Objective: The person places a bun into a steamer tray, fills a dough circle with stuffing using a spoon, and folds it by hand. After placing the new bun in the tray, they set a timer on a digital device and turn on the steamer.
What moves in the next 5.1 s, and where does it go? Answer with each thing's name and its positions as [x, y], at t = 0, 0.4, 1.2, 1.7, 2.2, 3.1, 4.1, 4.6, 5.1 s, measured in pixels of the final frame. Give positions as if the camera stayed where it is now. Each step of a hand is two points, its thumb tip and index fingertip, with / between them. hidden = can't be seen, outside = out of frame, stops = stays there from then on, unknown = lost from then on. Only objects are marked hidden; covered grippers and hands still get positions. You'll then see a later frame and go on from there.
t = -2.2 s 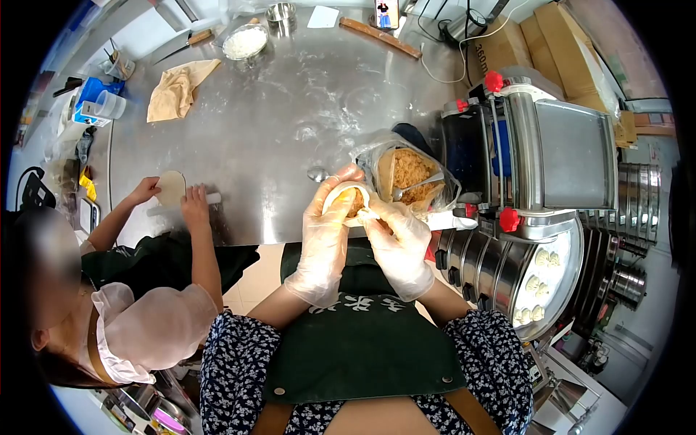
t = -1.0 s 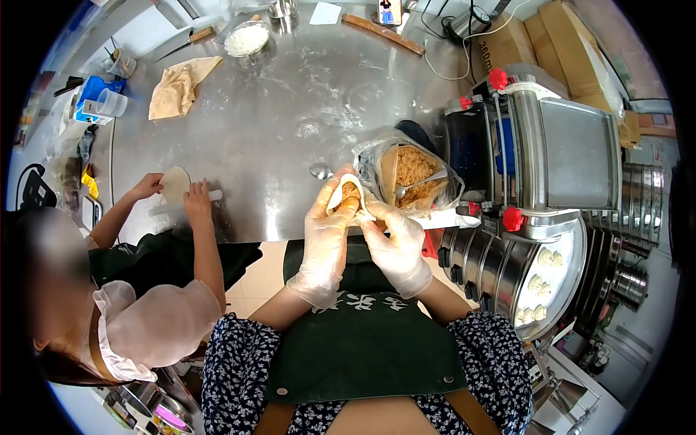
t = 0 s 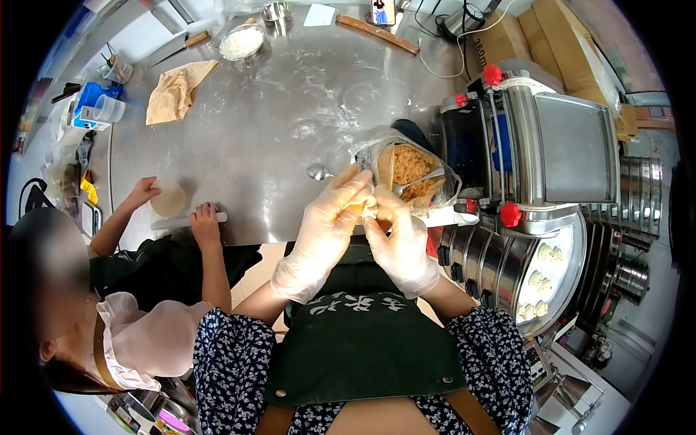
pleated stuffed bun: [361, 203] [362, 197] [369, 200] [367, 198] [371, 230] [430, 216] [349, 283] [283, 291] [296, 249]
left hand: [358, 206]/[368, 175] [363, 201]/[358, 164] [377, 205]/[374, 165] [328, 173]/[375, 168] [413, 183]/[408, 224] [400, 195]/[443, 182] [301, 259]/[377, 250] [238, 307]/[282, 266] [263, 229]/[309, 216]
right hand: [369, 219]/[375, 190] [370, 210]/[376, 186] [375, 207]/[381, 188] [380, 205]/[387, 190] [396, 242]/[384, 240] [437, 235]/[448, 214] [372, 299]/[355, 297] [290, 302]/[291, 286] [297, 266]/[285, 224]

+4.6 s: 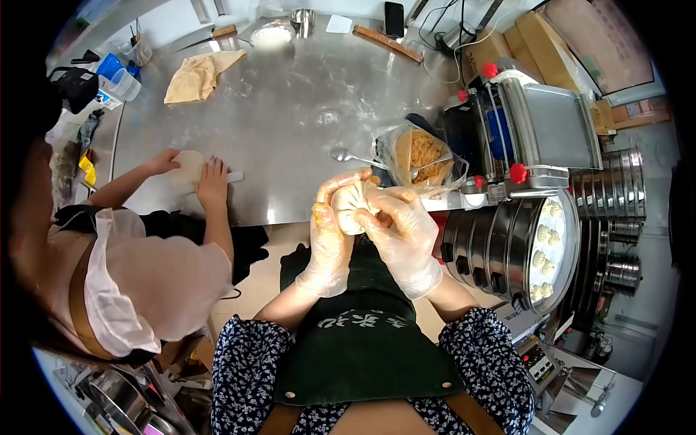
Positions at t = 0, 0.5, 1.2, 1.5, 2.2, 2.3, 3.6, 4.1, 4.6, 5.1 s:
pleated stuffed bun: [352, 207] [332, 219] [327, 187] [329, 191] [331, 186] [330, 185] [335, 182] stops
metal stuffing spoon: [431, 164] [431, 164] [431, 164] [431, 164] [431, 164] [431, 164] [431, 164] [431, 164] [426, 168] [419, 180]
left hand: [313, 209]/[356, 177] [297, 191]/[339, 185] [313, 177]/[310, 165] [312, 184]/[310, 170] [313, 185]/[312, 169] [312, 180]/[313, 164] [314, 173]/[320, 165] [318, 176]/[300, 163] [361, 188]/[348, 171] [375, 182]/[369, 169]
right hand: [361, 216]/[369, 189] [330, 230]/[327, 178] [340, 179]/[339, 163] [338, 186]/[336, 169] [347, 170]/[341, 158] [348, 176]/[340, 166] [355, 169]/[339, 160] [346, 186]/[360, 167] [448, 162]/[448, 147] [443, 184]/[436, 171]

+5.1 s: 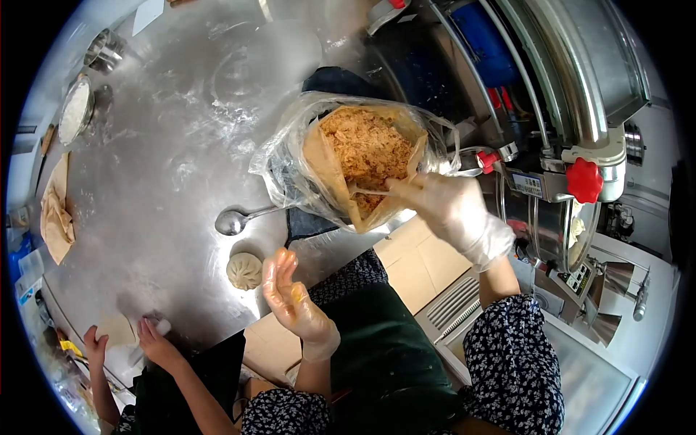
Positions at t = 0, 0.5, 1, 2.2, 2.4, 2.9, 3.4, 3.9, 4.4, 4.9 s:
metal stuffing spoon: [375, 192] [374, 187] [382, 179] [372, 190] [378, 198] [378, 229] [389, 195] [403, 150] stops
left hand: [295, 284]/[274, 259] [327, 265]/[307, 242] [314, 272]/[296, 246] [310, 272]/[285, 257] [306, 252]/[280, 243] [326, 220]/[305, 206] [293, 242]/[260, 246] [249, 289]/[219, 294] [238, 293]/[222, 290] [222, 307]/[210, 270]
right hand: [422, 203]/[402, 185] [406, 229]/[403, 202] [408, 224]/[410, 197] [395, 232]/[395, 210] [404, 243]/[402, 223] [411, 277]/[410, 258] [424, 232]/[418, 214] [394, 221]/[397, 197] [348, 262]/[337, 236] [259, 277]/[246, 248]

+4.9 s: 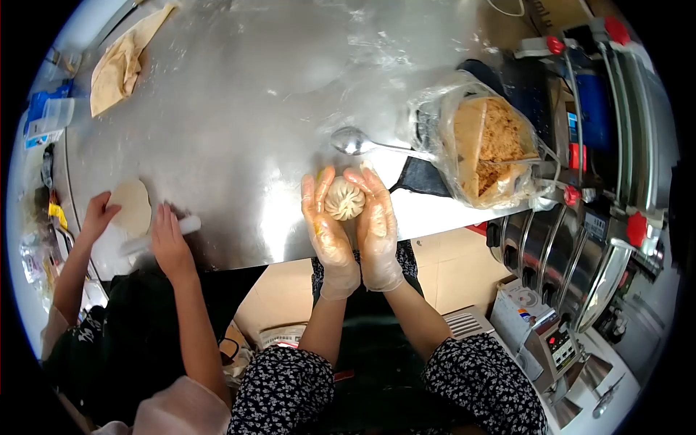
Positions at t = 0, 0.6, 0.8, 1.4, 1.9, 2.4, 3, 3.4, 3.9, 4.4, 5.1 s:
pleated stuffed bun: [345, 199] [554, 276] [586, 280] [600, 263] [597, 262] [597, 262] hidden hidden hidden hidden hidden
left hand: [318, 218]/[308, 177] [576, 293]/[575, 255] [604, 283]/[604, 262] [615, 244]/[606, 247] [615, 247]/[606, 246] [646, 284]/[642, 278] [649, 329]/[650, 333] [624, 280]/[625, 275] [607, 232]/[606, 232] [620, 222]/[619, 222] [622, 237]/[619, 239]
right hand: [380, 202]/[365, 171] [570, 286]/[568, 264] [594, 293]/[594, 274] [608, 274]/[606, 263] [608, 277]/[605, 271] [586, 334]/[587, 331] [599, 313]/[597, 310] [602, 302]/[599, 302] [623, 281]/[624, 280] [633, 262]/[634, 263] [639, 239]/[640, 239]

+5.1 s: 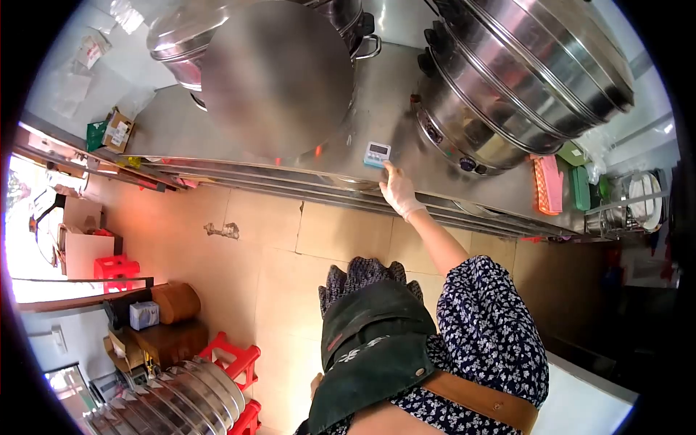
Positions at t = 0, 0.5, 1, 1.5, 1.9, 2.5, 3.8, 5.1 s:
left hand: [320, 369]/[325, 372] [271, 296]/[273, 297] [281, 285]/[286, 287] [310, 275]/[316, 280] [286, 284]/[289, 285] [289, 319]/[292, 322] [315, 319]/[316, 321] outside
right hand: [382, 183]/[387, 164] [385, 162]/[389, 145] outside outside [394, 43]/[400, 32] [379, 172]/[378, 154] [386, 169]/[382, 157] [261, 367]/[258, 363]

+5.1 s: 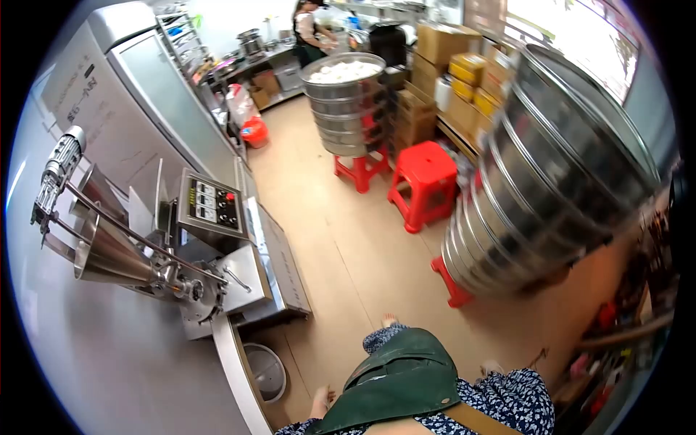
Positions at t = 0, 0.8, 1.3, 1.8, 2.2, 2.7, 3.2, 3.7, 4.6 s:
left hand: [328, 378]/[332, 382] [261, 233]/[263, 240] [253, 166]/[255, 170] [253, 130]/[254, 132] [277, 90]/[277, 93] [311, 65]/[312, 68] [352, 49]/[353, 50] [355, 53]/[354, 54] [356, 55]/[357, 56]
right hand: [481, 372]/[484, 370] [367, 211]/[370, 214] [311, 133]/[315, 137] [284, 103]/[285, 106] [320, 73]/[322, 74] [360, 56]/[360, 57] [346, 54]/[346, 55] [341, 60]/[348, 61] [349, 51]/[355, 50]

